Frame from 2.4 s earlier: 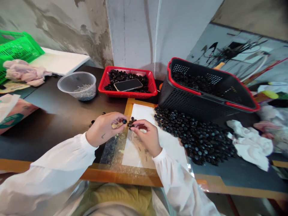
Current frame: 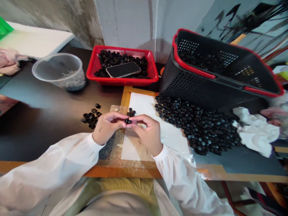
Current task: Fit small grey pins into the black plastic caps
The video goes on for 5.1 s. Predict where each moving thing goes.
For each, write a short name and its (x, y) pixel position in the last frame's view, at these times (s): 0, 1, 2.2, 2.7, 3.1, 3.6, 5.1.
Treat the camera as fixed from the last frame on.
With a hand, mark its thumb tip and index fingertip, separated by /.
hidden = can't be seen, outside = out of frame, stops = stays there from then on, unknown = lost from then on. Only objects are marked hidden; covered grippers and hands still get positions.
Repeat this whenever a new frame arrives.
small black plastic disc: hidden hidden hidden hidden (138, 121) (130, 121) (134, 125)
left hand: (129, 123)/(126, 118) (128, 129)/(130, 115) (122, 116)/(124, 112) (127, 118)/(128, 115) (123, 117)/(126, 114) (129, 123)/(129, 118) (104, 128)/(103, 121)
right hand: (127, 124)/(129, 120) (126, 131)/(125, 121) (166, 110)/(163, 108) (133, 131)/(134, 131) (136, 123)/(132, 120) (134, 122)/(132, 121) (132, 128)/(135, 122)

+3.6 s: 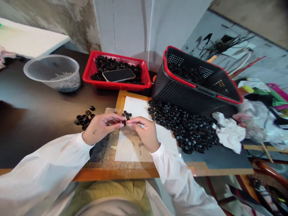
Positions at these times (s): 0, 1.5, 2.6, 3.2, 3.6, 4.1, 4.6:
small black plastic disc: (125, 122) (129, 126) (130, 124) (130, 126) hidden hidden hidden
left hand: (124, 124)/(124, 120) (98, 130)/(97, 122) (128, 127)/(127, 121) (128, 126)/(128, 122) (129, 127)/(128, 123) (131, 128)/(129, 123) (129, 128)/(131, 122)
right hand: (129, 123)/(127, 123) (127, 129)/(130, 123) (130, 127)/(131, 123) (129, 128)/(130, 123) (128, 128)/(130, 126) (128, 128)/(132, 125) (129, 132)/(131, 121)

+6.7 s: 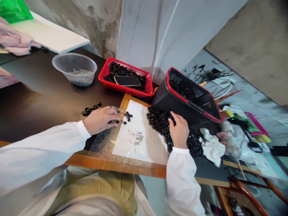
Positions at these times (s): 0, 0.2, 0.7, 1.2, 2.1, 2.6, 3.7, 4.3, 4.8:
small black plastic disc: (125, 122) (125, 122) (125, 122) (124, 122) (125, 123) (130, 118) (127, 119) hidden hidden
left hand: (119, 124)/(122, 120) (120, 121)/(121, 120) (124, 117)/(125, 115) (124, 122)/(122, 118) (126, 121)/(127, 114) (90, 105)/(92, 104) (125, 122)/(126, 118) (125, 127)/(125, 119) (124, 128)/(124, 121)
right hand: (169, 119)/(169, 113) (140, 129)/(140, 128) (131, 132)/(130, 132) (126, 123)/(123, 124) (123, 124)/(123, 119) (129, 119)/(130, 114) (126, 121)/(127, 119) (124, 123)/(125, 121) (124, 123)/(126, 121)

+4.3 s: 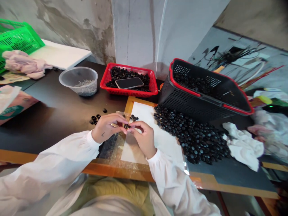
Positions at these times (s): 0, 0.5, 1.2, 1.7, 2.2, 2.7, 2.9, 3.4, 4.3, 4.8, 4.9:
left hand: (128, 132)/(128, 124) (128, 133)/(128, 125) (128, 134)/(126, 127) (129, 136)/(126, 128) (128, 136)/(126, 128) (127, 138)/(125, 115) (130, 142)/(134, 116) (131, 130)/(134, 115) (134, 139)/(137, 116) (134, 132)/(136, 117) (133, 131)/(137, 116)
right hand: (128, 128)/(129, 126) (127, 129)/(129, 126) (125, 131)/(131, 130) (126, 131)/(130, 132) (127, 132)/(129, 130) (127, 132)/(123, 126) (132, 131)/(126, 126) (130, 127)/(127, 123) (130, 131)/(125, 131) (128, 127)/(127, 127) (132, 125)/(131, 119)

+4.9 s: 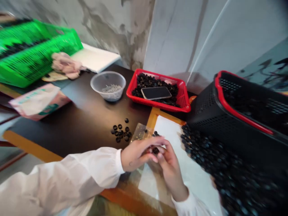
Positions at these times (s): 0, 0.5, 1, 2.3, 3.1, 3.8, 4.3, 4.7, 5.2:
left hand: (159, 160)/(164, 139) (158, 156)/(158, 146) (157, 155)/(158, 146) (155, 156)/(157, 147) (154, 157)/(156, 147) (154, 158)/(156, 147) (154, 152)/(156, 144) (150, 152)/(155, 145) (151, 152)/(155, 146)
right hand: (157, 150)/(156, 141) (159, 146)/(154, 141) (156, 148)/(151, 150) (155, 153)/(157, 151) stops

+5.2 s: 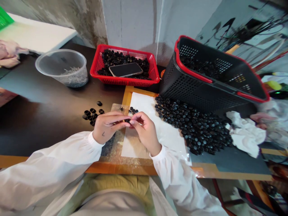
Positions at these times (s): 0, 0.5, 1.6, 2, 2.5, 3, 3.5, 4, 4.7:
small black plastic disc: hidden hidden (130, 121) (130, 121) (131, 121) (136, 118) (144, 114) (138, 118) (135, 120)
left hand: (128, 124)/(131, 118) (128, 125)/(132, 118) (105, 117)/(108, 113) (89, 117)/(93, 112) (103, 122)/(106, 112) (141, 143)/(141, 141) (132, 114)/(134, 113) (134, 119)/(135, 118) (130, 121)/(135, 117)
right hand: (130, 120)/(132, 121) (128, 125)/(127, 117) (176, 107)/(174, 103) (176, 108)/(174, 103) (131, 123)/(130, 120) (146, 111)/(145, 108) (142, 115)/(143, 111) (136, 119)/(138, 116) (137, 119)/(137, 116)

